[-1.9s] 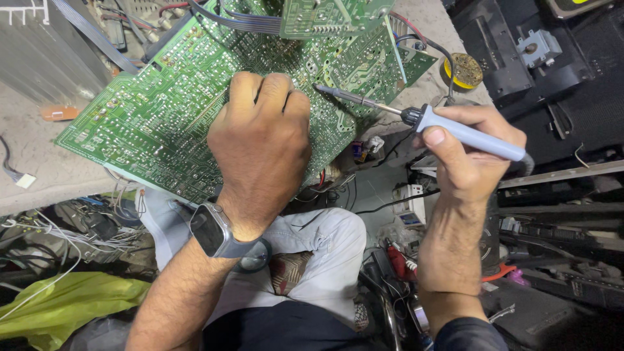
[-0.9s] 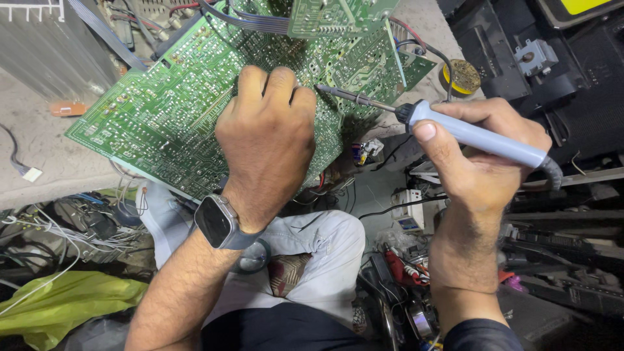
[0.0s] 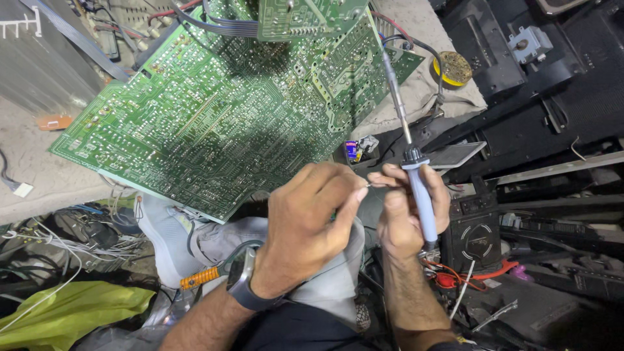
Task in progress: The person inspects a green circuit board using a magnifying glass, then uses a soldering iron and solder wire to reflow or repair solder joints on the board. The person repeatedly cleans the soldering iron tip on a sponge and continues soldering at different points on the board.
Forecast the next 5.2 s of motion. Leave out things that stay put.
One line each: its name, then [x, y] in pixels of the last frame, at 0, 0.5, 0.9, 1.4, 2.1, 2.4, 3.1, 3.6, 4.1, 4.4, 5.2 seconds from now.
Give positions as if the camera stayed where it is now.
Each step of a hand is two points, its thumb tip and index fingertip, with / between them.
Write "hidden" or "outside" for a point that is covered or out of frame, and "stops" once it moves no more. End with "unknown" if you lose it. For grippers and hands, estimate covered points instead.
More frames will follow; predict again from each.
light blue soldering iron: [413, 157] [427, 135] [430, 134] [441, 143] [406, 129] [406, 127] [412, 98] [414, 97] [413, 102] [413, 105] [414, 165]
solder wire with green spool: [369, 185] [365, 189] [347, 169] hidden hidden hidden hidden hidden hidden hidden hidden
left hand: [359, 193]/[359, 182] [349, 209]/[361, 183] [334, 182]/[328, 170] [297, 125]/[289, 124] [295, 126]/[294, 124] [295, 128]/[295, 122] [296, 128]/[300, 116] [297, 129]/[300, 116] [293, 136]/[290, 133] [287, 137]/[284, 134] [290, 137]/[285, 139]
right hand: [396, 197]/[429, 163] [373, 191]/[440, 151] [395, 197]/[445, 148] [469, 164]/[453, 146] [435, 136]/[425, 131] [434, 135]/[426, 128] [439, 98]/[432, 93] [441, 94]/[436, 90] [442, 101]/[437, 96] [443, 104]/[437, 98] [438, 176]/[434, 164]

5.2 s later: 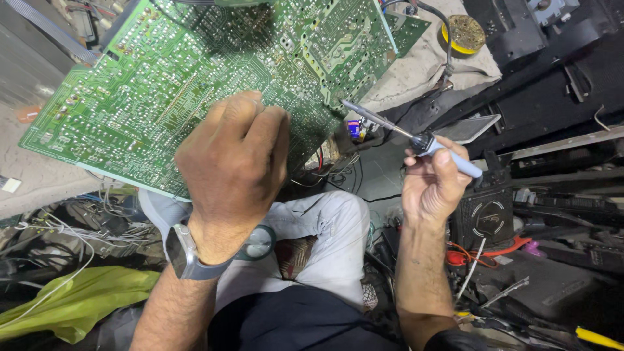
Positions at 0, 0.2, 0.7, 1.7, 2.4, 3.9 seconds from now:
light blue soldering iron: [420, 142] [405, 146] [394, 139] [401, 98] [408, 88] [404, 110]
left hand: [281, 117]/[275, 119] [287, 119]/[283, 124] [288, 120]/[284, 125] [290, 122]/[290, 114] [288, 121]/[291, 111] [291, 131]/[282, 134]
right hand: [445, 153]/[442, 141] [429, 157]/[426, 144] [418, 148]/[407, 139] [429, 99]/[419, 94] [435, 87]/[429, 80] [432, 112]/[425, 107]

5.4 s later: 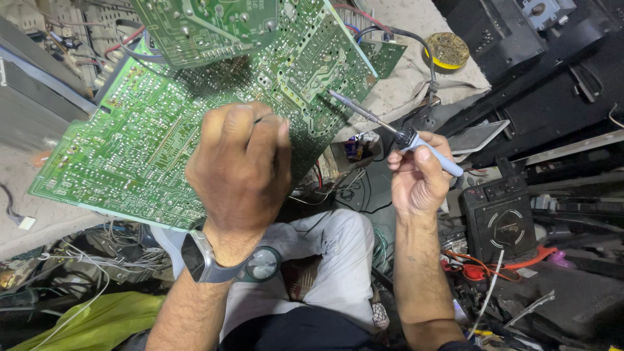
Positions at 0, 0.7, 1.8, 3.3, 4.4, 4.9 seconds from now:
light blue soldering iron: [406, 137] [399, 128] [395, 124] [404, 101] [396, 84] [441, 106]
left hand: [286, 119]/[278, 123] [290, 103]/[287, 104] [288, 103]/[285, 98] [288, 101]/[286, 93] [292, 96]/[288, 92] [287, 137]/[274, 140]
right hand: [424, 151]/[419, 139] [422, 139]/[418, 129] [418, 132]/[413, 129] [434, 101]/[437, 109] [434, 63]/[436, 98] [490, 111]/[470, 123]

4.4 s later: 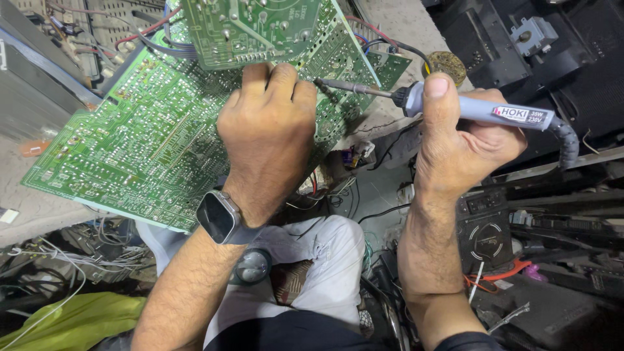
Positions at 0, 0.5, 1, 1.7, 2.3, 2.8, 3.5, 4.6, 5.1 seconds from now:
light blue soldering iron: [404, 98] [442, 121] [415, 165] [453, 146] [442, 158] [417, 141] [443, 71] [425, 74] [421, 74]
solder wire with green spool: hidden hidden [344, 217] [343, 218] [281, 153] [286, 127] [286, 106] [283, 104] [274, 102]
left hand: [301, 101]/[297, 97] [296, 143]/[283, 144] [361, 209]/[358, 200] [357, 211]/[358, 199] [302, 118]/[301, 120] [305, 96]/[301, 96] [308, 74]/[304, 74] [301, 72]/[297, 76] [298, 68]/[294, 72]
right hand: [442, 81]/[440, 114] [489, 130]/[469, 140] [402, 209]/[428, 178] [390, 195]/[458, 164] [456, 190]/[453, 169] [444, 163]/[438, 146] [488, 74]/[447, 78] [460, 71]/[439, 70] [444, 76]/[432, 72]

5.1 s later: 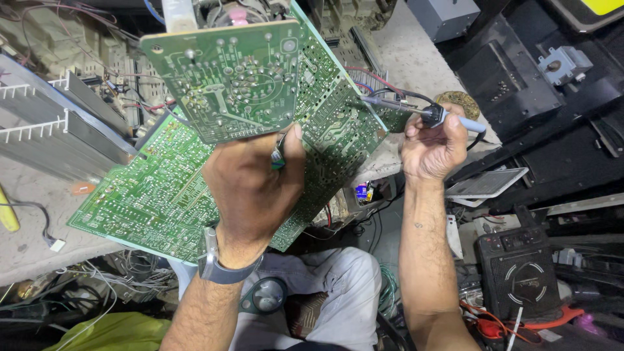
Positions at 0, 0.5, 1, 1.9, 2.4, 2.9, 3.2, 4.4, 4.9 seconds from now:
light blue soldering iron: [433, 115] [432, 112] [429, 108] [430, 110] [432, 109] [435, 108] [437, 108] [397, 201] [385, 224]
solder wire with green spool: [278, 156] [270, 153] [275, 146] [265, 156] [255, 169] [238, 189] [222, 213] [179, 277] [191, 289]
left hand: [299, 127]/[297, 129] [286, 127]/[275, 138] [285, 128]/[276, 137] [278, 133]/[265, 132] [264, 138]/[252, 141] [245, 149]/[236, 151] [232, 175]/[221, 172] [197, 239]/[184, 236] [210, 254]/[198, 254]
right hand: [456, 118]/[444, 113] [456, 113]/[444, 110] [455, 113]/[445, 108] [452, 114]/[445, 107] [454, 112]/[448, 107] [457, 110]/[449, 109] [464, 108]/[453, 108] [422, 214]/[410, 200] [409, 230]/[401, 219]

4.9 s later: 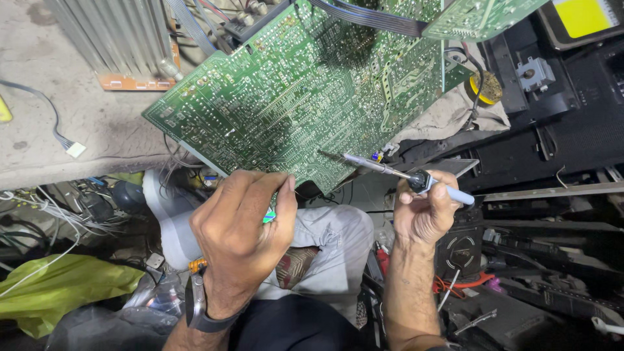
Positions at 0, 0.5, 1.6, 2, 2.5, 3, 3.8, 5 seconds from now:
light blue soldering iron: [418, 181] [424, 190] [405, 203] [395, 197] [395, 193] [445, 139] [444, 130] [454, 114]
solder wire with green spool: [269, 214] [270, 227] [291, 215] [328, 204] [330, 201] hidden hidden hidden
left hand: [287, 181]/[282, 177] [293, 195]/[286, 188] [312, 184]/[310, 183] [344, 176]/[347, 173] [345, 171]/[347, 168] [347, 168]/[351, 168] [349, 174]/[353, 165] [351, 174]/[355, 163]
right hand: [444, 189]/[434, 178] [450, 198]/[436, 197] [426, 218]/[416, 207] [415, 210]/[406, 203] [423, 203]/[406, 196] [490, 137]/[462, 136] [487, 121]/[461, 125] [496, 94]/[475, 111]

